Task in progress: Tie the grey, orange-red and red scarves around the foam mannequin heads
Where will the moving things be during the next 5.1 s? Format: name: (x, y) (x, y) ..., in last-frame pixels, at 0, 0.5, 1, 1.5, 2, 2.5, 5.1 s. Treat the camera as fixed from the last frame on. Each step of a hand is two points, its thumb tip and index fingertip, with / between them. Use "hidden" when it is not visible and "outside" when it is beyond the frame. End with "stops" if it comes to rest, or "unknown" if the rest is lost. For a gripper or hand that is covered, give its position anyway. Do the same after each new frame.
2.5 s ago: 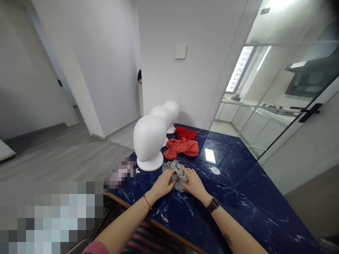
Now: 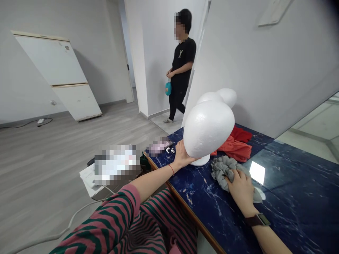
white foam mannequin head: (207, 132) (209, 140) (239, 149) (232, 146) (229, 149) (233, 149) (236, 145)
grey scarf: (228, 173) (235, 175) (273, 188) (316, 203) (313, 211) (310, 210) (251, 196)
left hand: (201, 159)/(190, 140) (204, 167)/(196, 152) (223, 174)/(218, 158) (224, 172)/(218, 156) (216, 169)/(214, 152) (217, 170)/(220, 155) unknown
right hand: (228, 175)/(231, 171) (237, 179)/(241, 170) (277, 189)/(282, 189) outside outside outside outside

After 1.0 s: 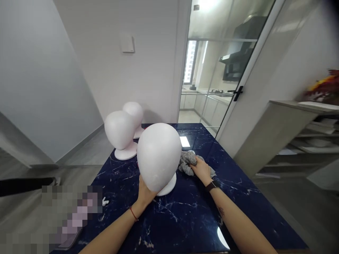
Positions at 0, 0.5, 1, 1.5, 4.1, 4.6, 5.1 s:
grey scarf: (190, 163) (203, 159) (205, 162) (205, 163) (182, 191) (183, 215) (199, 219)
left hand: (162, 185)/(153, 173) (163, 181)/(153, 169) (158, 181)/(150, 166) (158, 184)/(154, 167) unknown
right hand: (191, 163)/(193, 160) (216, 153)/(218, 151) (224, 153)/(219, 152) (220, 154)/(218, 155) (230, 162)/(229, 157) (174, 192)/(173, 184) (253, 154)/(249, 149)

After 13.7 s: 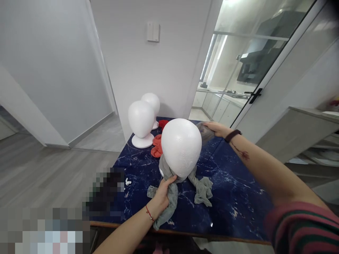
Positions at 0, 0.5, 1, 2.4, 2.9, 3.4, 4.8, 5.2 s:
grey scarf: (177, 179) (193, 181) (198, 187) (160, 195) (176, 203) (203, 175) (178, 192) (180, 194)
right hand: (201, 125)/(199, 127) (225, 197)/(208, 189) (242, 224)/(213, 199) (141, 171)/(134, 178) outside (244, 222)/(235, 208) (178, 215)/(172, 214) (181, 198)/(179, 197)

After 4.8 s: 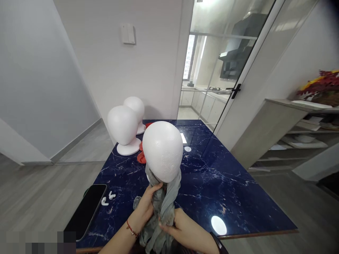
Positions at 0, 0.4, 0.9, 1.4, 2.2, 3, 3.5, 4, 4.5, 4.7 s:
grey scarf: (163, 200) (165, 202) (157, 204) (161, 202) (161, 192) (167, 190) (164, 191) (161, 187) (160, 188) (162, 190)
left hand: (164, 185)/(164, 180) (154, 201)/(153, 195) (153, 211)/(162, 211) (151, 221)/(151, 197) (140, 204)/(142, 197) (156, 212)/(169, 201) (161, 190)/(156, 185) (159, 182)/(152, 180) (155, 192)/(148, 185) (163, 195)/(159, 189)
right hand: (161, 227)/(156, 227) (164, 207)/(164, 206) (163, 198)/(158, 212) (156, 211)/(154, 207) (176, 208)/(168, 190) (165, 196)/(161, 186) (164, 187)/(163, 186) (164, 204)/(160, 186) (159, 190)/(157, 186) (159, 182)/(158, 179)

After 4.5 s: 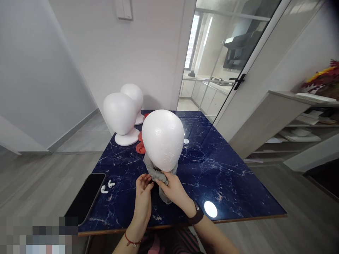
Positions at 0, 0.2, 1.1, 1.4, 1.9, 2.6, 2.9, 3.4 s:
grey scarf: (159, 177) (161, 179) (166, 183) (162, 193) (160, 191) (167, 191) (164, 191) (164, 191)
left hand: (154, 181)/(147, 175) (162, 184)/(158, 178) (160, 191)/(163, 193) (155, 189)/(157, 185) (156, 175)/(150, 174) (165, 182)/(161, 177) (150, 171)/(148, 169) (151, 164)/(150, 166)
right hand: (158, 179)/(156, 176) (158, 171)/(157, 169) (169, 189)/(168, 185) (178, 191)/(174, 190) (176, 172)/(176, 159) (171, 168)/(171, 152) (177, 152)/(173, 149) (171, 151)/(168, 150)

